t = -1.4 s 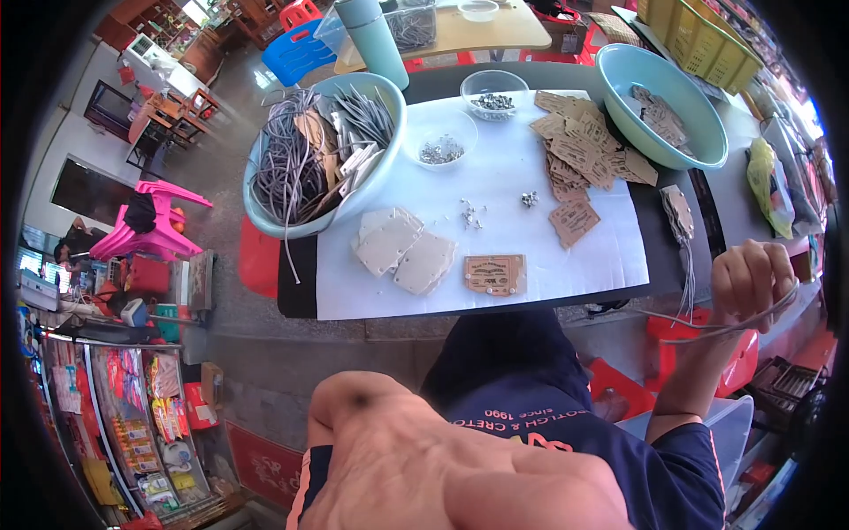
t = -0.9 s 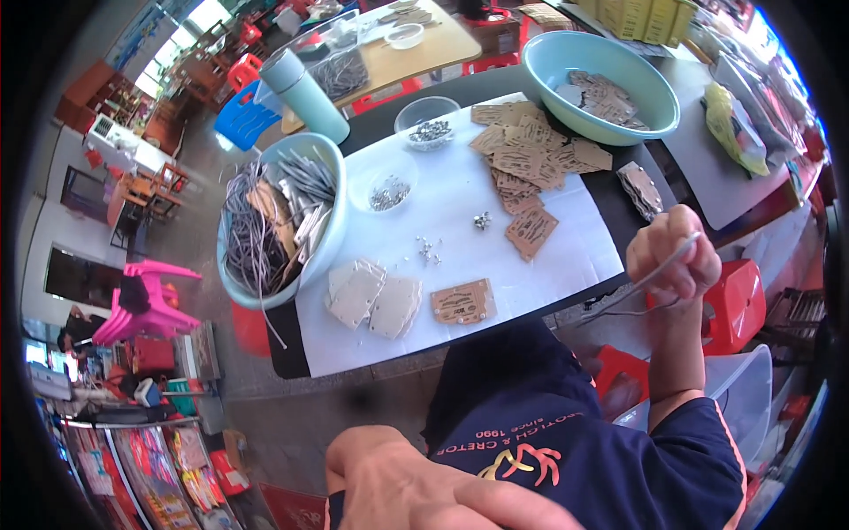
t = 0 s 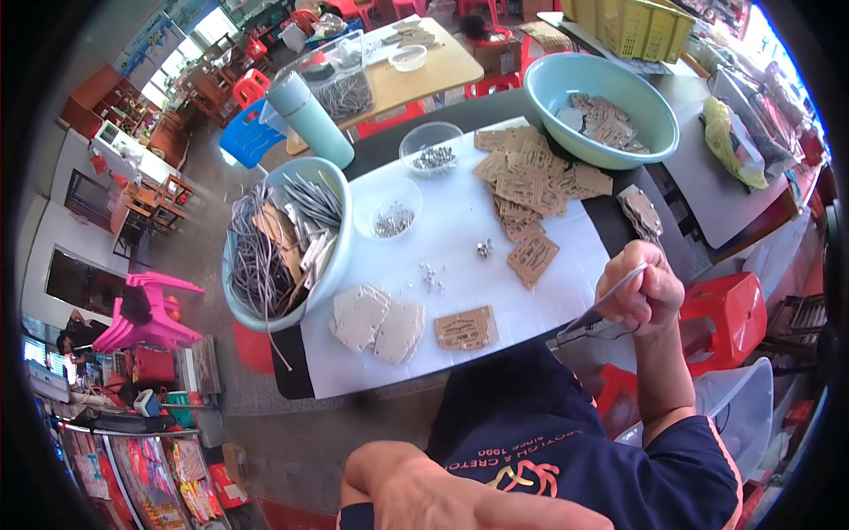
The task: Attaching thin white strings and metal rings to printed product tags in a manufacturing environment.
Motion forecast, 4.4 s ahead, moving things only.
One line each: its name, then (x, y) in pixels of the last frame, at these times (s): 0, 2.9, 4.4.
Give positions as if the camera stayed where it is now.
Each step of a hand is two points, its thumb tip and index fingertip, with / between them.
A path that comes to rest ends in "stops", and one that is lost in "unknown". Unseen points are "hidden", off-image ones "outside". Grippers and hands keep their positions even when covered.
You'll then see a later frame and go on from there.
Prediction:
thin grey-white string: (614, 289) (694, 264) (509, 323)
right hand: (654, 271)/(634, 288) (769, 263)/(689, 131) (487, 290)/(479, 288)

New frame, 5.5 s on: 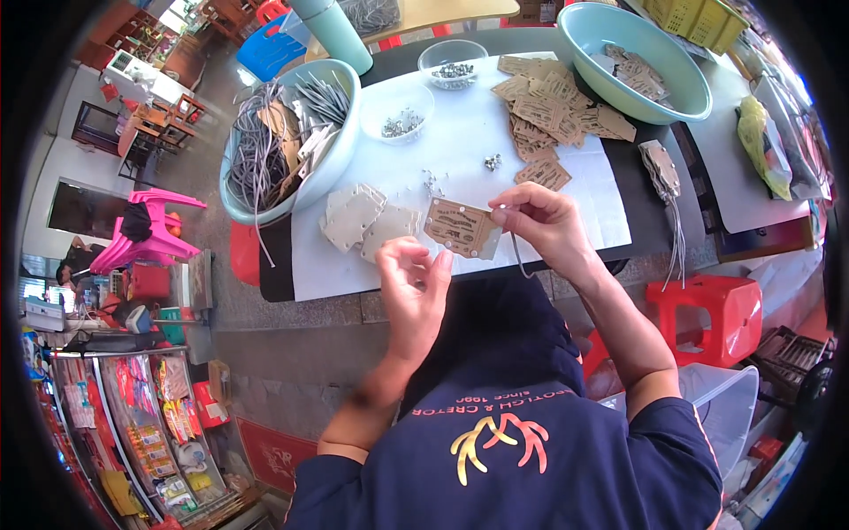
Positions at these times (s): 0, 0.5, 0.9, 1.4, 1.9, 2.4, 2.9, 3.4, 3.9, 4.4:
brown printed tag with pale backing: (462, 228) (443, 211) (454, 212) (454, 213) (456, 212) (452, 212) (455, 215) (479, 206) (484, 213) (491, 214)
thin grey-white string: (517, 254) (541, 254) (540, 264) (530, 262) (527, 265) (524, 263) (528, 265) (528, 267) hidden hidden
left hand: (450, 254)/(419, 244) (447, 205)/(456, 202) (458, 208)/(466, 202) (460, 209)/(471, 215) (460, 212)/(473, 216) (459, 213)/(466, 214) (459, 216)/(469, 215) (470, 207)/(449, 181) (446, 208)/(476, 210) (450, 213)/(477, 207)
right hand: (497, 218)/(492, 210) (509, 206)/(494, 192) (495, 225)/(487, 218) (502, 228)/(491, 225) (496, 232)/(484, 222) (492, 232)/(478, 228) (496, 234)/(488, 233) (493, 225)/(488, 221) (485, 223)/(486, 213) (489, 229)/(494, 216)

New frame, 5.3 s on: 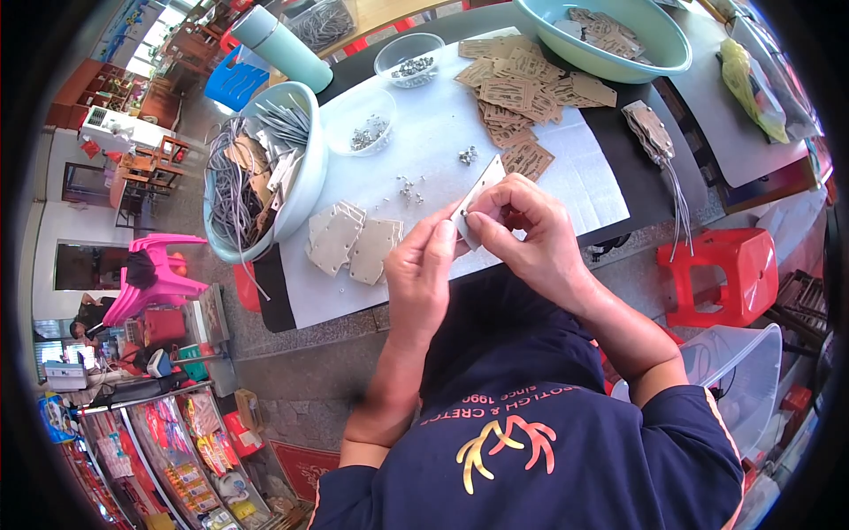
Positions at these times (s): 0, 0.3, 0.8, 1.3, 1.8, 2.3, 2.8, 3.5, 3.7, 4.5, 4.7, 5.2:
brown printed tag with pale backing: (476, 199) (479, 197) (479, 199) (485, 198) (483, 203) (487, 194) (490, 206) (487, 186) (486, 184) (489, 183) (493, 185) (486, 186)
left hand: (443, 222)/(461, 200) (435, 222)/(463, 204) (433, 222)/(462, 206) (460, 233)/(472, 204) (458, 231)/(466, 207) (477, 240)/(475, 210) (473, 246)/(475, 223) (468, 229)/(469, 209) (465, 225)/(467, 207) (470, 228)/(467, 208) (471, 229)/(472, 204) (467, 232)/(469, 211)

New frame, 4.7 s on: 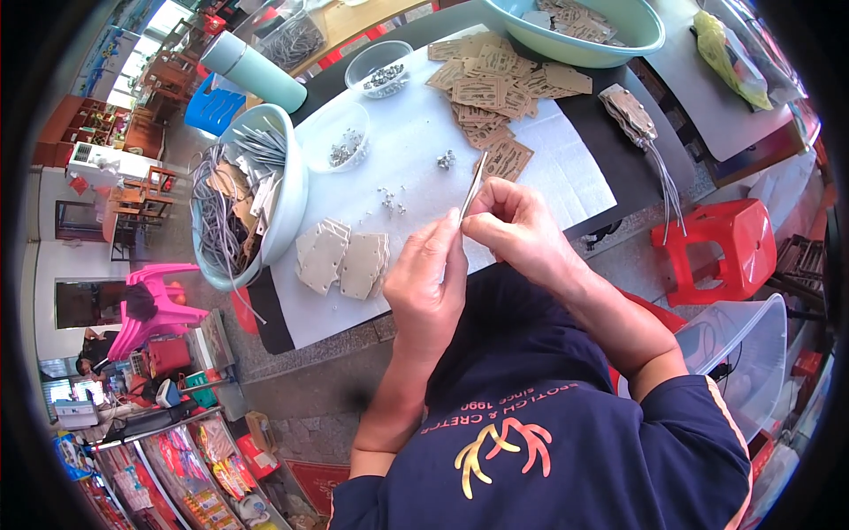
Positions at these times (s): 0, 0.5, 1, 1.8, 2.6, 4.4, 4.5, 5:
brown printed tag with pale backing: (472, 188) (465, 190) (461, 196) (453, 198) (444, 192) (451, 201) stops
left hand: (454, 235)/(452, 211) (451, 239)/(450, 218) (446, 245)/(450, 227) (440, 244)/(435, 237) (449, 244)/(451, 236) (442, 237)/(434, 214) (438, 235)/(429, 213) (433, 234)/(427, 211)
right hand: (465, 223)/(477, 224) (465, 216)/(461, 223) (453, 231)/(463, 233) (447, 229)/(449, 233) (460, 226)/(450, 230) (453, 222)/(447, 226) stops

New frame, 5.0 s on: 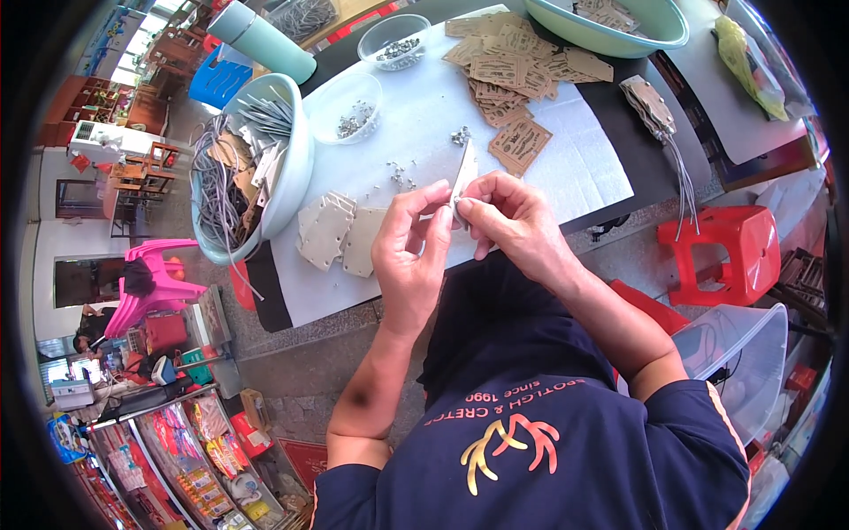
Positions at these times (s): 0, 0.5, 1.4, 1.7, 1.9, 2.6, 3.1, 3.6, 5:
brown printed tag with pale backing: (463, 178) (445, 186) (446, 187) (449, 187) (452, 202) (452, 208) (466, 200) (468, 198) (458, 180)
thin grey-white string: hidden hidden hidden (514, 248) (508, 240) (486, 213) (473, 192) (475, 193) hidden
left hand: (444, 212)/(439, 187) (464, 217)/(456, 188) (452, 209)/(463, 188) (448, 211)/(453, 198) (449, 214)/(454, 202) (452, 213)/(455, 201) (457, 201)/(461, 191) (463, 202)/(461, 196) (464, 196)/(458, 189)
right hand: (463, 202)/(457, 204) (479, 210)/(464, 210) (472, 209)/(465, 208) (472, 209)/(464, 214) (469, 214)/(471, 207) (476, 224)/(478, 211) (482, 189)/(478, 195) (483, 192)/(478, 195) (479, 187)/(472, 189)

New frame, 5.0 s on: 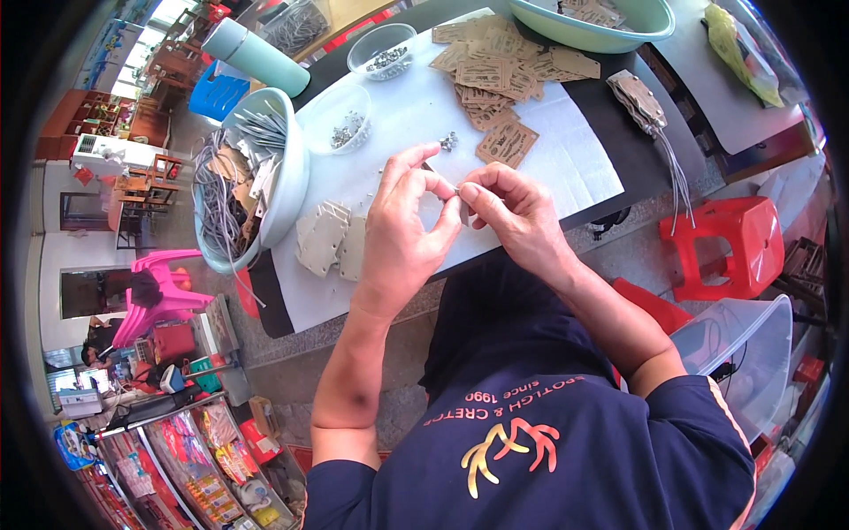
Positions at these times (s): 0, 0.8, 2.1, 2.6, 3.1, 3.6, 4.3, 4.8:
brown printed tag with pale backing: (444, 185) (439, 186) (442, 184) (440, 182) (448, 177) (438, 162) (434, 157) (447, 172)
thin grey-white string: hidden hidden hidden hidden hidden hidden (550, 258) (519, 255)
left hand: (450, 201)/(444, 194) (453, 192)/(446, 180) (452, 215)/(441, 194) (454, 214)/(444, 194) (461, 207)/(451, 194) (431, 191)/(428, 181) (404, 194)/(396, 182) (439, 208)/(438, 197)
right hand: (465, 191)/(459, 193) (465, 189)/(465, 191) (473, 211)/(461, 195) (466, 208)/(462, 198) (472, 195)/(470, 191) (448, 184)/(450, 174) (432, 194)/(438, 183) (449, 206)/(451, 194)

